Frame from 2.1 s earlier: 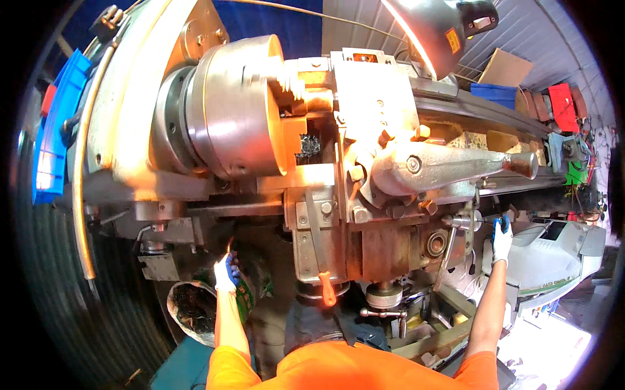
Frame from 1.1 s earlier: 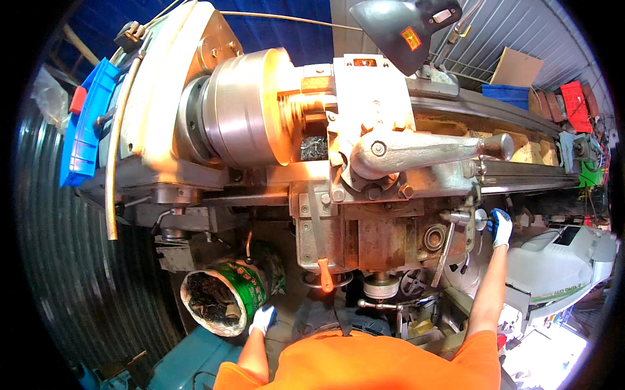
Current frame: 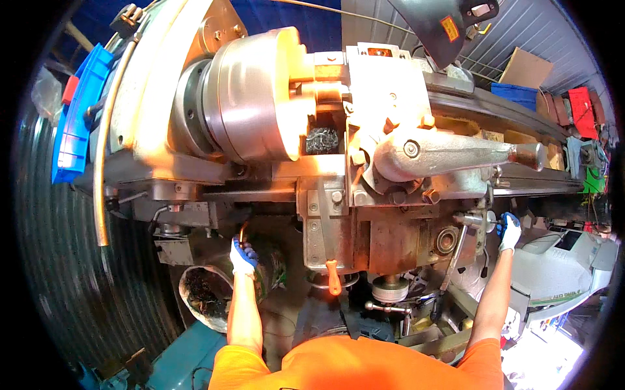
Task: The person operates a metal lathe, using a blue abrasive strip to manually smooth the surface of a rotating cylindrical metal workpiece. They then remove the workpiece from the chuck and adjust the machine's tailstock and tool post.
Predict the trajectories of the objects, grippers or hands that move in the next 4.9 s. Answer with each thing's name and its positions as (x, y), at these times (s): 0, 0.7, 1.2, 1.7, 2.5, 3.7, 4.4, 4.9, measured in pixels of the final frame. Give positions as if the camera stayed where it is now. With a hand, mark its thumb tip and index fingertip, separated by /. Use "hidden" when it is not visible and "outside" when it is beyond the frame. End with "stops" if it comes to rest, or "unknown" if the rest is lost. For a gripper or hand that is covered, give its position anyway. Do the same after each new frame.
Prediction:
thin bent control lever: (242, 235) (243, 235) (252, 243) stops
left hand: (234, 236)/(242, 240) (235, 236)/(244, 241) (263, 304)/(266, 308) (274, 301)/(277, 304) (312, 287)/(320, 286) (288, 290)/(292, 294) (283, 303)/(287, 306) (285, 314)/(287, 316)
right hand: (508, 215)/(507, 213) (507, 216)/(506, 214) (503, 214)/(501, 213) (508, 216)/(506, 214) (507, 215)/(506, 213) (512, 215)/(508, 216) (500, 224)/(496, 216) (493, 218)/(491, 217)

